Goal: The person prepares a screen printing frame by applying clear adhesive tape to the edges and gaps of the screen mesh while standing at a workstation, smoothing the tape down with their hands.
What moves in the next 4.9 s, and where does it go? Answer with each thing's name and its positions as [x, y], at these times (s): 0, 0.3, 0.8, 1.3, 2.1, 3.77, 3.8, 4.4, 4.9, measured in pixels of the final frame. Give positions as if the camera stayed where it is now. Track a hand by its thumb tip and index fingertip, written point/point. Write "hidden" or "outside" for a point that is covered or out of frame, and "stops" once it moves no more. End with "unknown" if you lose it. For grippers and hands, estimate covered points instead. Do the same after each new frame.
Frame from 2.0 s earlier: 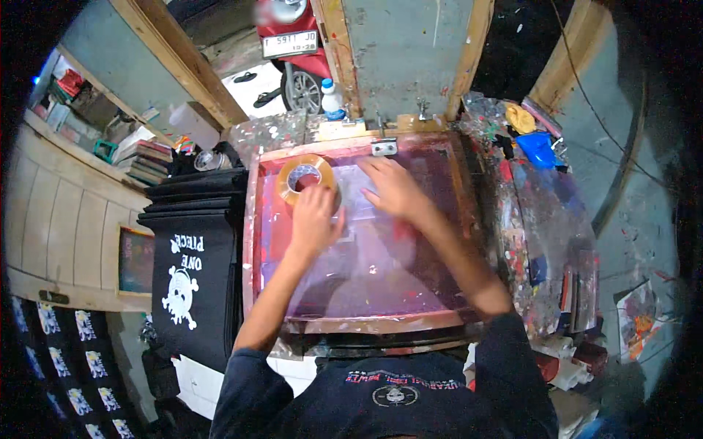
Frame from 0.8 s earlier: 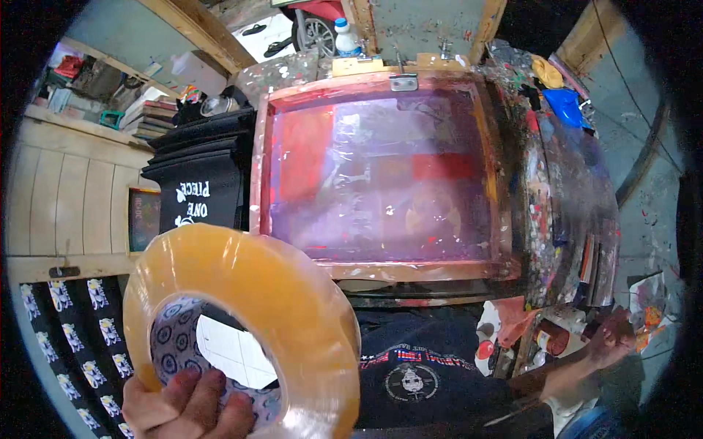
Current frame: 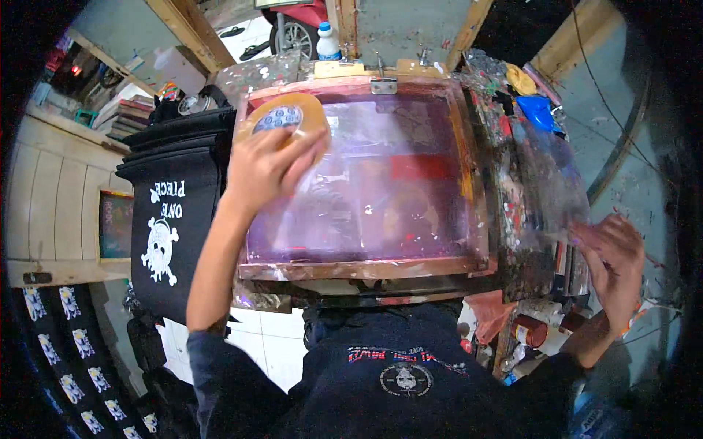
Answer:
roll of clear yellowish tape: [283, 125] [296, 131] [292, 157] stops
strip of clear tape: [549, 235] [496, 249] [436, 253] [412, 257] [398, 258] [395, 258] [395, 258] [394, 260] [395, 263]
left hand: [306, 158]/[321, 134] [326, 144]/[326, 124] [434, 289]/[450, 247] [337, 279]/[339, 261] [315, 255]/[312, 252] [327, 251]/[321, 257] [327, 251]/[321, 257] [329, 250]/[320, 257] [325, 256]/[302, 251]
right hand: [582, 253]/[579, 230] [545, 272]/[527, 234] [482, 242]/[453, 213] [481, 239]/[474, 230] [486, 249]/[488, 243] [465, 244]/[476, 246] [465, 243]/[476, 245] [465, 244]/[475, 245] [468, 251]/[477, 238]

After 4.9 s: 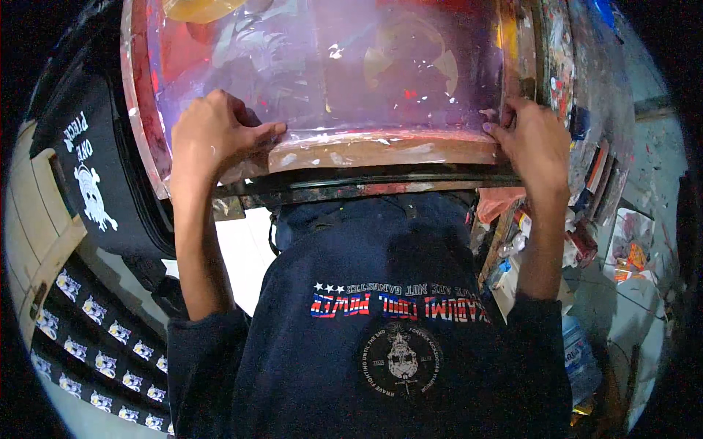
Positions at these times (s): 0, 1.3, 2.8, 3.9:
roll of clear yellowish tape: [200, 7] [200, 7] [246, 40] [335, 115]
left hand: [275, 131]/[241, 130] [337, 175]/[316, 140] [313, 99]/[266, 68] [366, 178]/[347, 137]
right hand: [495, 127]/[509, 112] [447, 170]/[471, 140] [272, 18]/outside [383, 82]/[404, 61]

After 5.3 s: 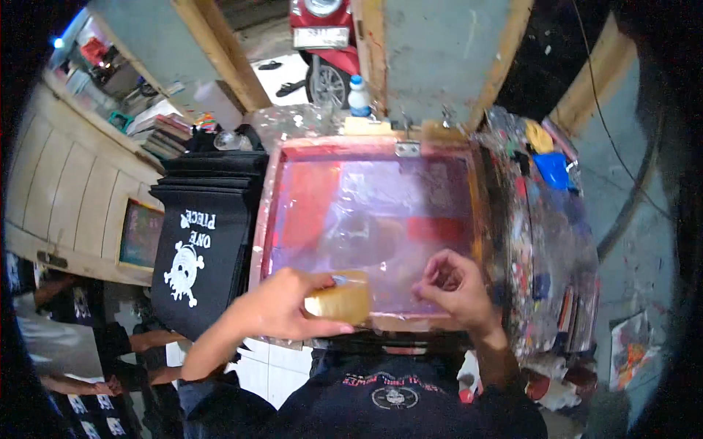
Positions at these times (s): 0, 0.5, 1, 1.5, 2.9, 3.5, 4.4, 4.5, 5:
roll of clear yellowish tape: [338, 297] [280, 260] [211, 330] [228, 308] [320, 260] stops
strip of clear tape: [393, 294] [451, 323] [464, 411] [551, 256] [434, 223] [414, 209] stops
left hand: [345, 331]/[332, 294] [300, 332]/[315, 312] outside [268, 369]/[267, 373] [359, 254]/[366, 243] [344, 212]/[338, 208] [346, 203]/[340, 203] [346, 205]/[341, 204] [349, 208]/[339, 205]
right hand: [421, 290]/[428, 275] [567, 321]/[576, 312] [617, 337]/[613, 330] [562, 276]/[567, 274] [498, 204]/[500, 193] [485, 216]/[487, 206] [476, 214]/[486, 198] stops

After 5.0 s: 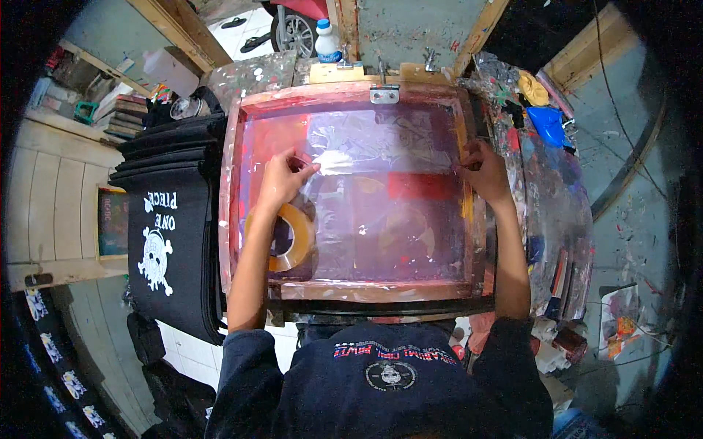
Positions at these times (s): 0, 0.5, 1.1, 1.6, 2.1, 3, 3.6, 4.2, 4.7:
roll of clear yellowish tape: [286, 236] [286, 236] [286, 236] [286, 236] [286, 236] [275, 241] [313, 211] [225, 353] [177, 381]
strip of clear tape: hidden hidden hidden hidden hidden hidden [411, 208] [471, 393] [472, 414]
left hand: [316, 168]/[304, 166] [317, 167]/[304, 164] [319, 169]/[305, 164] [311, 163]/[296, 153] [351, 176]/[329, 148] [295, 266]/[282, 244] [330, 226]/[314, 199] outside outside
right hand: [460, 167]/[468, 147] [458, 168]/[465, 145] [456, 166]/[462, 146] [459, 158]/[461, 139] [427, 182]/[442, 162] [322, 247]/[321, 229] [485, 206]/[483, 208] [588, 343]/[585, 344] [590, 359]/[591, 359]

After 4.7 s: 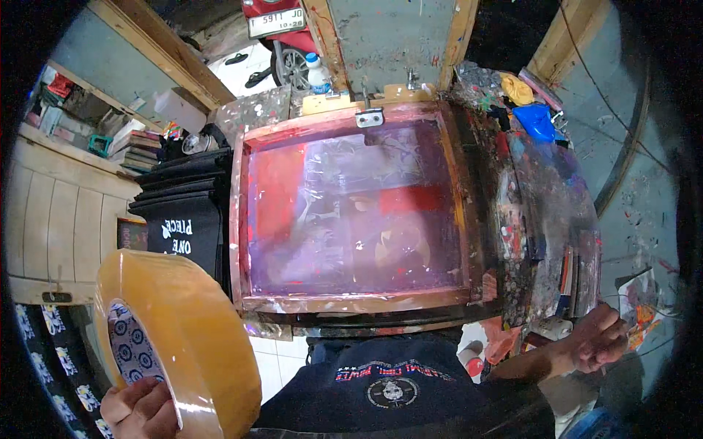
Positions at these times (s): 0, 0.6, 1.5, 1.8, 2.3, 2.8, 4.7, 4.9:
roll of clear yellowish tape: [176, 346] [217, 253] [272, 181] stops
strip of clear tape: [461, 412] [498, 253] [401, 198] [421, 206] [424, 197] stops
left hand: [222, 426]/outside [237, 294]/[242, 276] [408, 242]/[400, 215] [376, 222]/[371, 217] [375, 207]/[370, 208] [374, 207]/[366, 208] [387, 205]/[374, 209] [387, 205]/[375, 209]
right hand: [603, 352]/[605, 352] [521, 254]/[519, 252] [450, 193]/[436, 176] [475, 186]/[469, 181] [475, 193]/[473, 185] [466, 199]/[470, 186] [455, 204]/[466, 199] [455, 203]/[466, 197]

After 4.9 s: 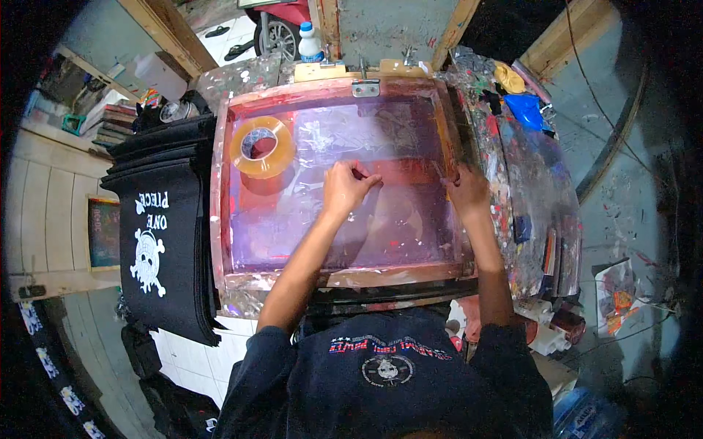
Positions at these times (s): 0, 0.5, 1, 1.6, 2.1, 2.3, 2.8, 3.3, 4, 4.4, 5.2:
strip of clear tape: [411, 171] [410, 169] [402, 206] [456, 408] [476, 411] [478, 409] [518, 234] [527, 226] [431, 170] [412, 171] [406, 158]
left hand: [378, 177]/[364, 181] [373, 178]/[358, 180] [320, 213]/[297, 212] [310, 413]/[284, 438] outside outside [293, 156]/[262, 170] outside [447, 201]/[439, 153] [375, 184]/[375, 179] [368, 160]/[364, 161]
right hand: [445, 179]/[456, 174] [447, 180]/[458, 179] [472, 211]/[482, 207] [537, 379]/[562, 368] [543, 391]/[564, 379] [540, 364]/[561, 359] [526, 225]/[534, 226] [532, 219]/[542, 221] [454, 170]/[452, 159] [447, 165]/[445, 163] [441, 168]/[444, 163]

